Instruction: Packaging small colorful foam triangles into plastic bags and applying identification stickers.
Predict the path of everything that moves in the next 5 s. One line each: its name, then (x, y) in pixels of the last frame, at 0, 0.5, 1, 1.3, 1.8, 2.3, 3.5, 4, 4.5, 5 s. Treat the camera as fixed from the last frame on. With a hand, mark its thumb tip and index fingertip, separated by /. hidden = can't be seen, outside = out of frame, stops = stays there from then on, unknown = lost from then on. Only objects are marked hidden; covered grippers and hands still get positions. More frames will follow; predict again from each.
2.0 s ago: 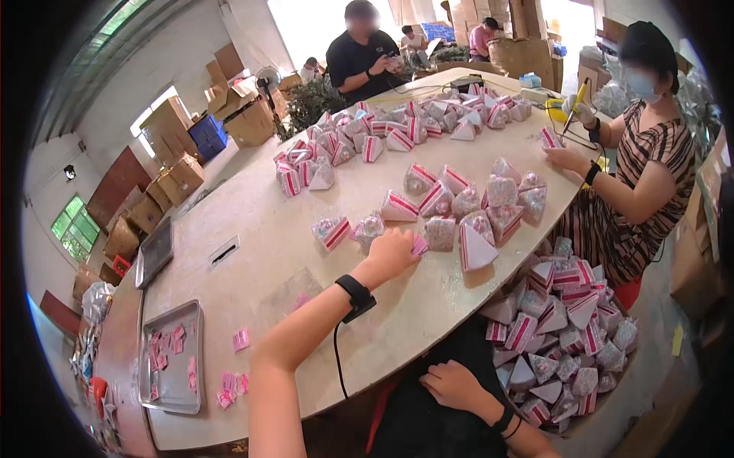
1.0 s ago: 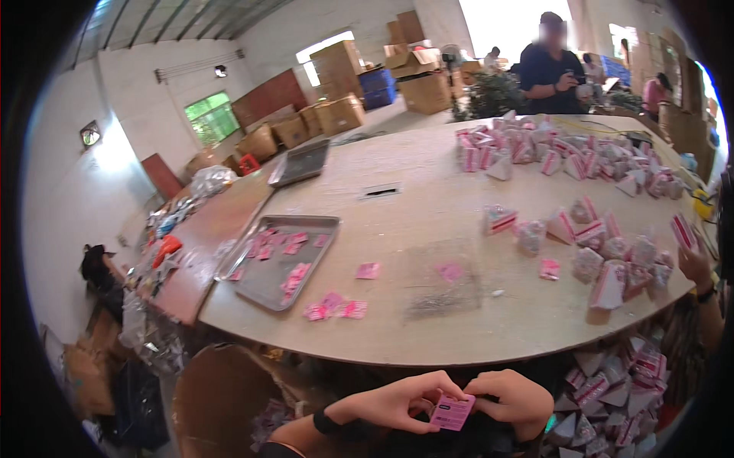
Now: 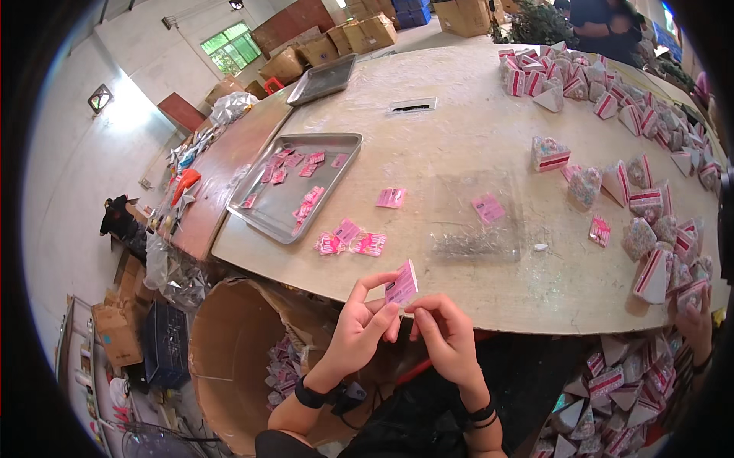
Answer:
pink paper tag: (401, 285) (407, 283) (447, 301) (404, 301) hidden hidden (462, 371) (502, 391) (534, 404) (531, 431)
left hand: (393, 303)/(394, 273) (390, 293)/(397, 286) (402, 305)/(419, 309) (384, 311)/(399, 301) (389, 318)/(385, 297) (437, 354)/(423, 353) (445, 356)/(440, 336) (453, 336)/(449, 332) (517, 388)/(517, 383) (526, 417)/(517, 417)
right hand: (417, 314)/(407, 312) (428, 315)/(425, 306) (428, 326)/(424, 312) (420, 338)/(410, 328) (434, 351)/(436, 343) (438, 362)/(434, 350) (459, 347)/(457, 350) (466, 346)/(470, 341) (521, 396)/(524, 391) (523, 422)/(523, 419)

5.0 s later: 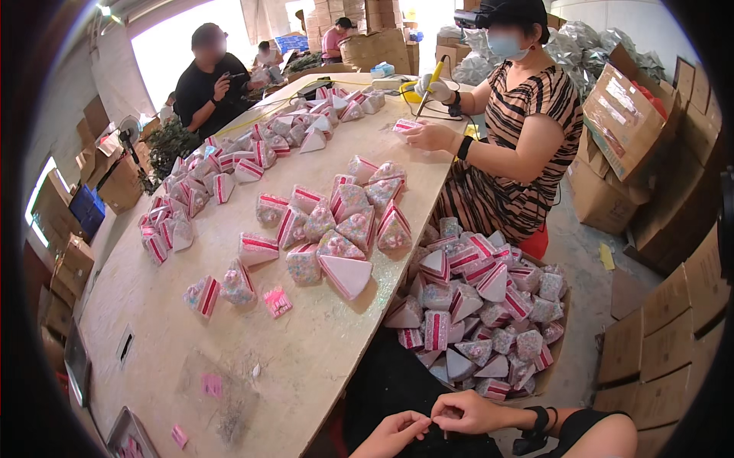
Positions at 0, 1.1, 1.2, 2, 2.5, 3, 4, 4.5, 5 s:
pink paper tag: (452, 413) hidden hidden hidden hidden hidden (428, 445) outside outside
sprinkled foam cake slice: (345, 275) (384, 383) (382, 385) (363, 399) (358, 445) (382, 432) (380, 433) outside outside
left hand: (429, 422)/(429, 425) (340, 380)/(395, 342) (336, 383)/(393, 345) (339, 402)/(373, 355) (335, 450)/(373, 393) (372, 440)/(391, 388) (350, 441)/(382, 398) outside outside/(344, 455)
right hand: (435, 423)/(434, 419) (440, 377)/(436, 378) (439, 379)/(432, 381) (422, 392)/(415, 395) (433, 436)/(422, 440) (449, 415)/(446, 421) (432, 439)/(435, 437) outside outside

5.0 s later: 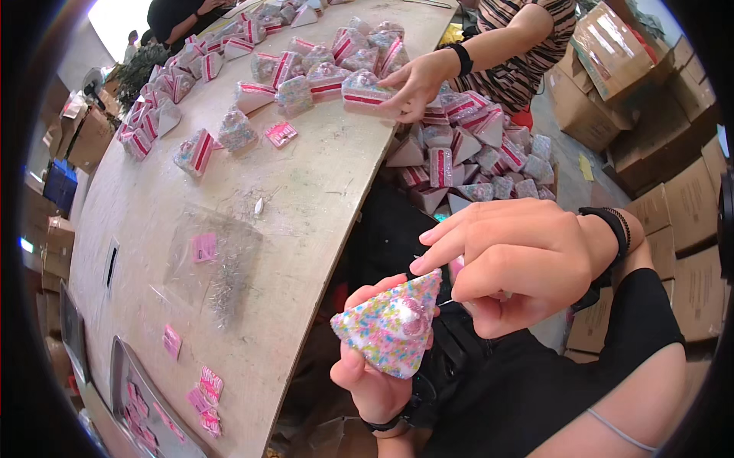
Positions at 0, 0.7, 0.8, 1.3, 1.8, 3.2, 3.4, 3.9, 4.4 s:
pink paper tag: (458, 269) (479, 251) (481, 248) (492, 238) (463, 236) hidden hidden hidden hidden
sprinkled foam cake slice: (390, 324) (415, 274) (418, 270) (419, 269) (405, 278) (417, 290) (428, 290) (424, 279) (413, 280)
left hand: (335, 351)/(377, 278) (375, 292)/(409, 249) (380, 287)/(411, 247) (473, 314)/(392, 261) (399, 286)/(391, 264) (383, 297)/(426, 277) (369, 293)/(442, 276) (373, 284)/(428, 263) (372, 285)/(411, 260)
right hand: (461, 288)/(467, 286) (462, 257)/(462, 234) (463, 255)/(463, 231) (476, 258)/(475, 248) (445, 258)/(446, 242) (456, 276)/(448, 262) (451, 272)/(441, 263) (456, 252)/(462, 242) (464, 268)/(469, 262)

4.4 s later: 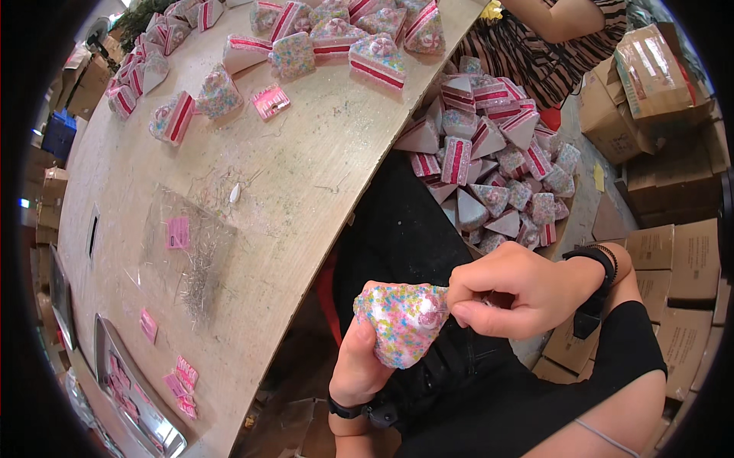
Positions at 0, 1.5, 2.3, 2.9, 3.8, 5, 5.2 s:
pink paper tag: hidden hidden (409, 343) (450, 290) hidden hidden hidden
sprinkled foam cake slice: (401, 321) (424, 381) (389, 358) (422, 317) (425, 274) hidden hidden
sprinkled foam cake slice: (336, 38) (336, 38) (336, 38) outside (561, 56) (550, 49) (523, 14)
left hand: (353, 321)/(404, 282) (430, 404)/(425, 360) (388, 374)/(376, 343) (421, 327)/(418, 293) (392, 334)/(383, 303) (362, 396)/(364, 370) (328, 385)/(355, 377)
right hand: (463, 323)/(470, 316) (460, 378)/(453, 358) (336, 57)/(320, 33) (516, 1)/outside (533, 68)/(556, 53) (555, 55)/(536, 45) (518, 14)/(506, 10)

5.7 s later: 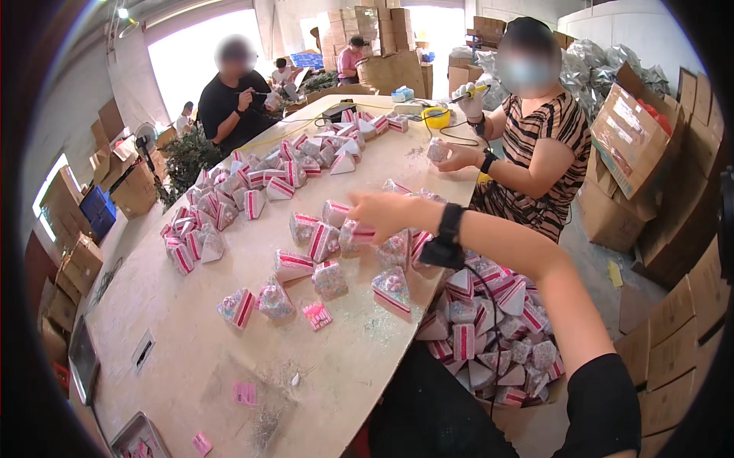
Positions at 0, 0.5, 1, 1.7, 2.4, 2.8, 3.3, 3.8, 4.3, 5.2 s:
sprinkled foam cake slice: (358, 235) (327, 243) (346, 359) (356, 446) outside (354, 457) (330, 429) (328, 429) (329, 418) (347, 447)
sprinkled foam cake slice: (392, 291) (392, 291) (392, 291) (392, 291) (392, 291) (392, 291) (390, 286) (429, 266) (439, 253) (370, 315)
left hand: outside outside outside outside outside outside/(332, 453) (344, 434)/(309, 428) (341, 430)/(304, 434) (340, 430)/(305, 432) (363, 446)/(328, 443)
right hand: (373, 237)/(362, 223) (341, 257)/(333, 235) (360, 374)/(346, 341) (379, 453)/(348, 434) (373, 404)/(361, 390) (408, 307)/(424, 282) (395, 301)/(406, 277) (435, 279)/(446, 253) (448, 262)/(460, 237) (385, 327)/(394, 304)

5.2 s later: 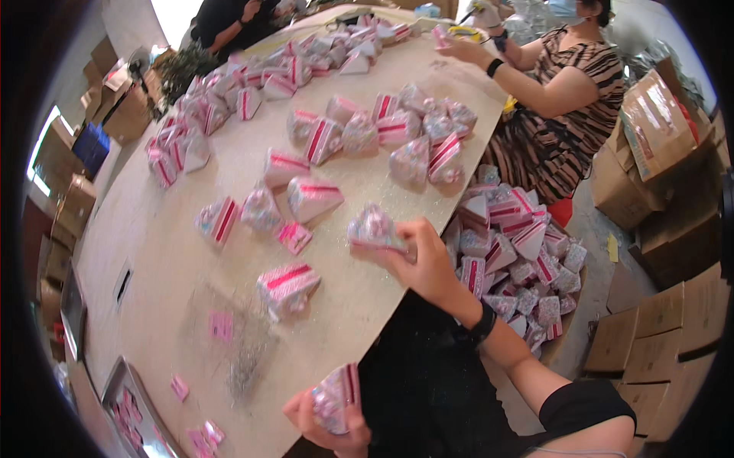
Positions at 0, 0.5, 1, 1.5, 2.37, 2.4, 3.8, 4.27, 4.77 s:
sprinkled foam cake slice: (337, 400) (358, 405) (290, 389) (295, 394) (295, 394) (295, 394) (295, 394) hidden hidden
left hand: (354, 393)/(315, 390) (380, 400)/(343, 389) (320, 382)/(269, 377) (243, 442)/(208, 429) (210, 452)/(205, 449) (209, 453)/(205, 450) (285, 449)/(265, 450) (314, 442)/(309, 453) (322, 443)/(327, 437)
right hand: (392, 250)/(406, 223) (387, 331)/(371, 312) (403, 316)/(392, 315) (438, 299)/(436, 273) (324, 404)/(322, 398) (318, 411)/(316, 403) (300, 448)/(290, 442) (317, 437)/(306, 443) (341, 452)/(337, 451)

